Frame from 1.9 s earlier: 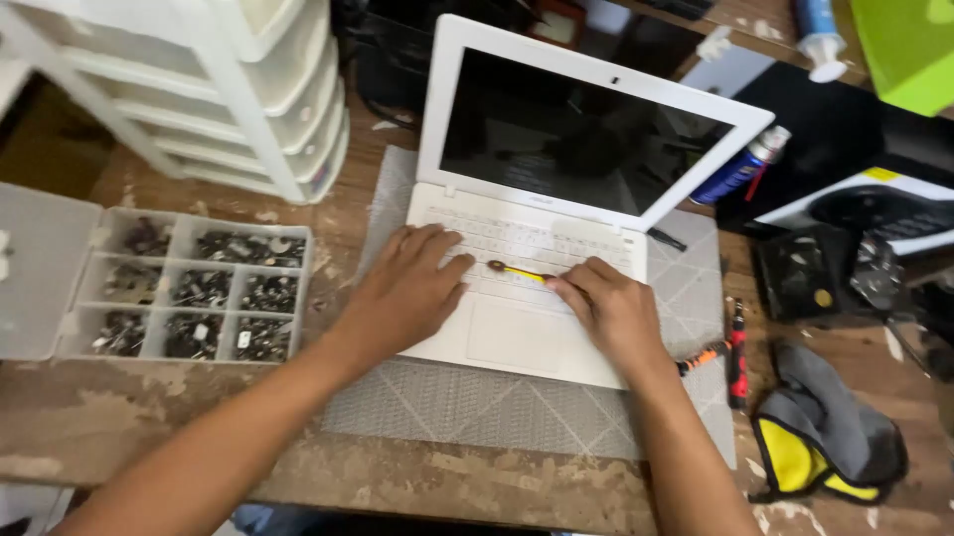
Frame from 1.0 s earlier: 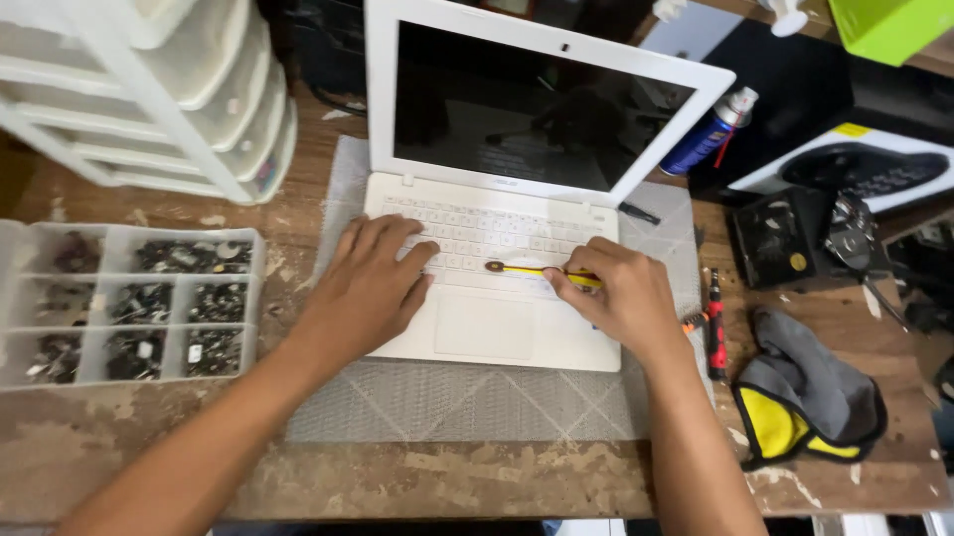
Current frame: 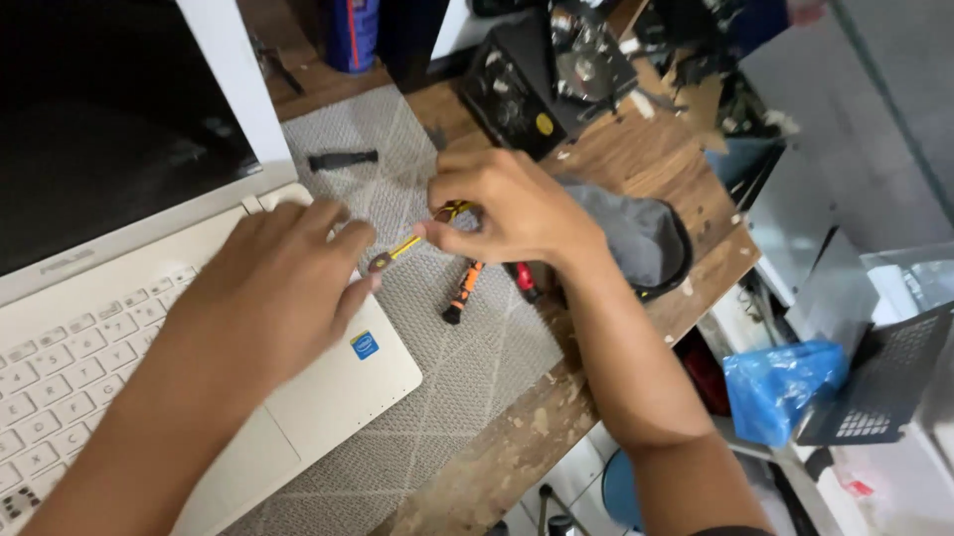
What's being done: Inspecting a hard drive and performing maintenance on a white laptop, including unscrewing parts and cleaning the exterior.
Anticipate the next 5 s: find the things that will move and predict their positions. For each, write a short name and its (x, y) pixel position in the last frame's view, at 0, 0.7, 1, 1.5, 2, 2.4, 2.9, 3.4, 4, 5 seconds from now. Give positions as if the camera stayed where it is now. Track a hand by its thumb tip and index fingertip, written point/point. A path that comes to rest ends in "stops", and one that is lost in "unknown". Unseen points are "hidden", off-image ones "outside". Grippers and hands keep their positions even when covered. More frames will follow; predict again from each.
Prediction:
yellow toothbrush: (422, 237) (439, 221) (430, 205) (435, 168) stops
open hard drive with exposed platter: (589, 57) (589, 57) (589, 57) (589, 57) (581, 45) (493, 60) (381, 147) (350, 215) (320, 263) (44, 407)
left hand: (368, 281)/(355, 252) (358, 193)/(358, 197) (345, 165)/(343, 185) (349, 177)/(354, 165) (374, 189)/(360, 169) (410, 211)/(406, 143) (370, 196)/(350, 99) (337, 259)/(315, 171) (259, 258)/(277, 238) outside
right hand: (419, 229)/(455, 226) (427, 217)/(457, 203) (425, 206)/(429, 192) (529, 62)/(574, 34) (581, 76)/(608, 63) (537, 99)/(542, 95) (397, 224)/(412, 86) (364, 299)/(361, 124) (373, 260)/(365, 219) (102, 354)/(106, 347)

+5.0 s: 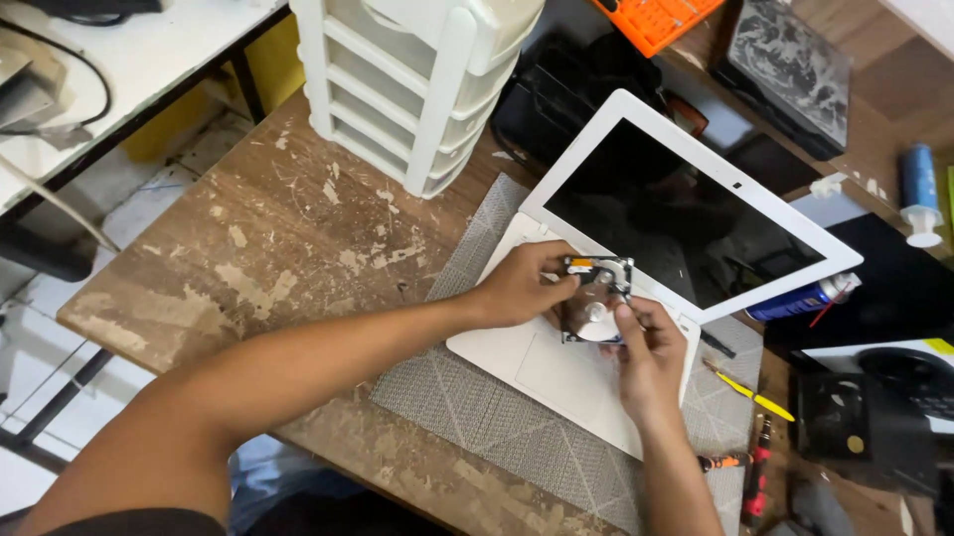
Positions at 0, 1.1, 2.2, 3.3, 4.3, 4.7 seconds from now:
left hand: (578, 282)/(590, 270) (585, 290)/(591, 286) (576, 297)/(591, 284) (571, 269)/(589, 258) stops
right hand: (624, 306)/(616, 303) (600, 326)/(600, 318) (584, 346)/(601, 313) (600, 350)/(624, 290) (594, 361)/(601, 356) (599, 363)/(608, 363)

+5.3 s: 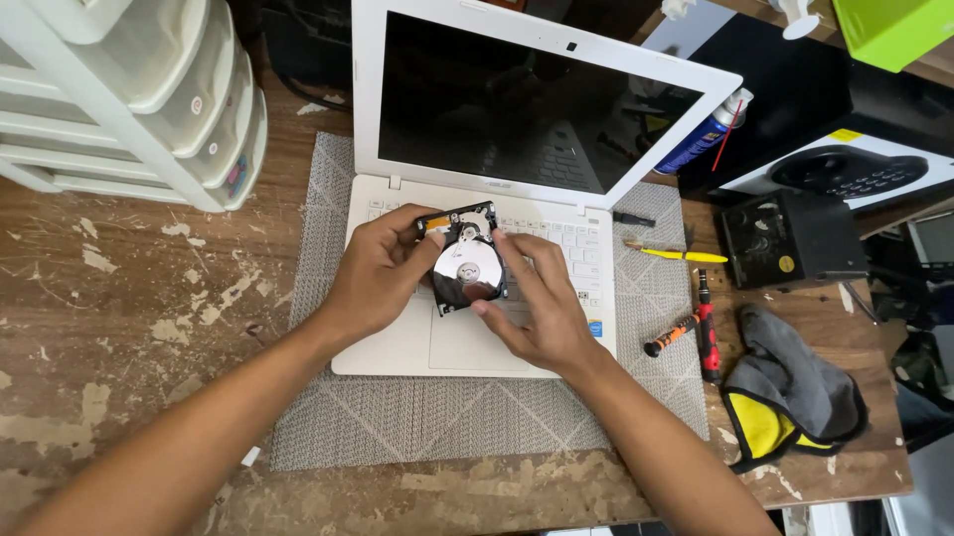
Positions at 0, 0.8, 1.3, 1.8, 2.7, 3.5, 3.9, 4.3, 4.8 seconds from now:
left hand: (437, 233)/(459, 220) (444, 236)/(460, 223) (443, 234)/(457, 222) (445, 233)/(458, 224) (454, 266)/(460, 222) (454, 271)/(460, 219) (451, 264)/(461, 219) (446, 268)/(461, 219) (451, 272)/(471, 217)
right hand: (474, 301)/(495, 234) (465, 308)/(487, 256) (466, 308)/(467, 256) (467, 308)/(462, 262) (467, 305)/(495, 230) (468, 303)/(493, 229) (469, 302)/(493, 230) (469, 304)/(494, 229) (475, 309)/(498, 247)

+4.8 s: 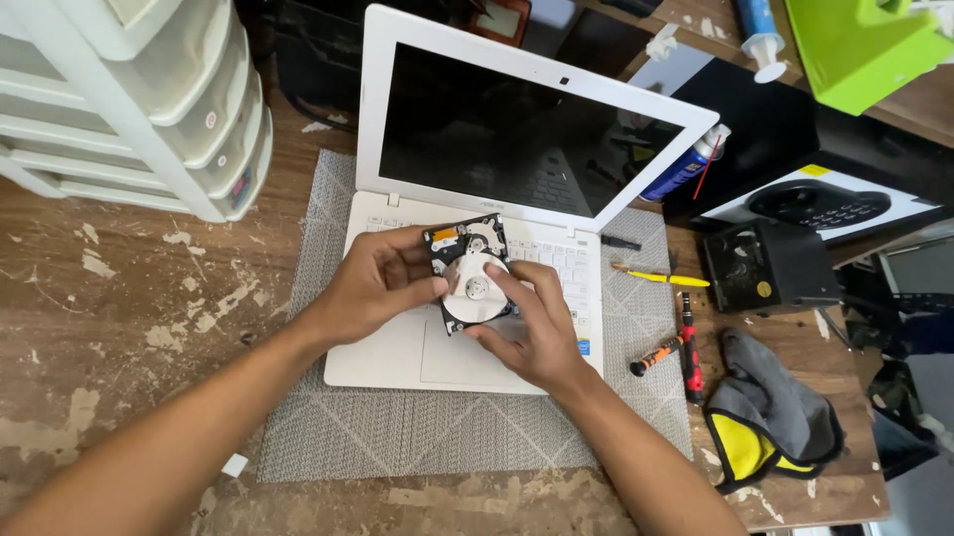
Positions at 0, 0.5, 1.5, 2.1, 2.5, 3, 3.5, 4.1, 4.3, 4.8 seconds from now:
right hand: (469, 324)/(494, 264) (476, 326)/(515, 299) (471, 318)/(498, 270) (474, 318)/(505, 290) (473, 320)/(495, 278) (474, 319)/(491, 271) (470, 317)/(485, 280) (472, 313)/(466, 275) (476, 315)/(482, 274) (475, 314)/(475, 281)

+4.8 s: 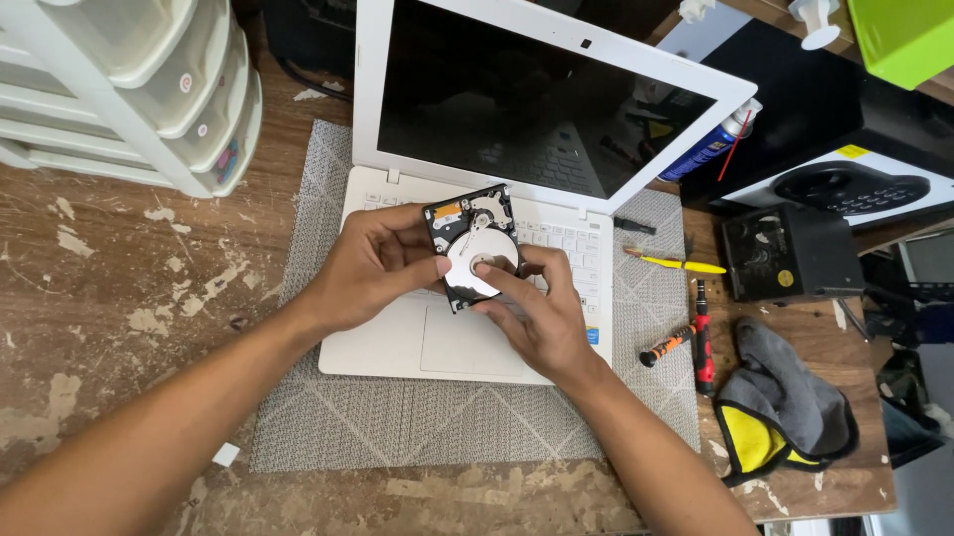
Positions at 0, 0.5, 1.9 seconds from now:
left hand: (450, 269)/(467, 217) (448, 257)/(459, 214) (464, 300)/(463, 227)
right hand: (481, 300)/(482, 266) (476, 303)/(522, 236) (472, 310)/(495, 252)

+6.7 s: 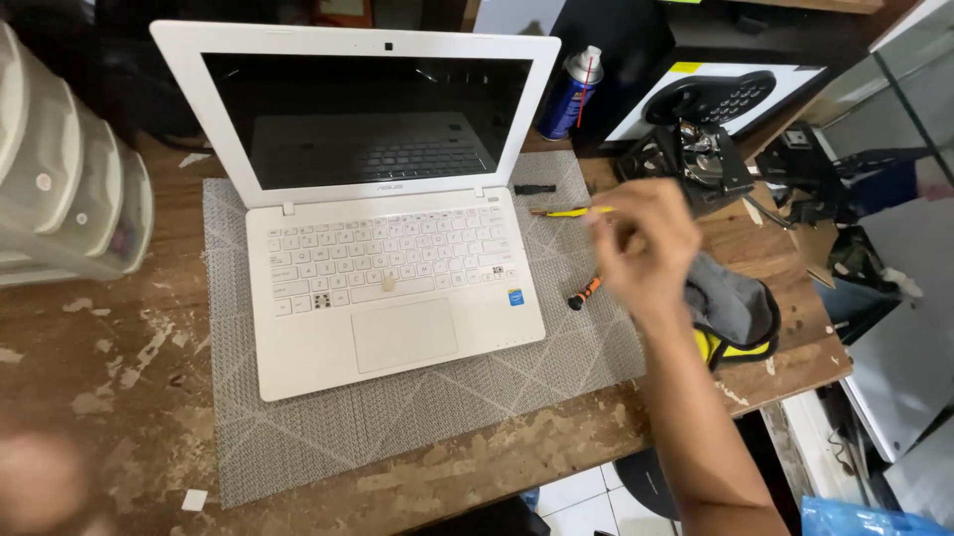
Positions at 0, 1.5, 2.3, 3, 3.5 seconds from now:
right hand: (593, 208)/(590, 209) (137, 409)/(46, 342) (375, 241)/(366, 222) (495, 218)/(488, 229) (606, 236)/(618, 216)

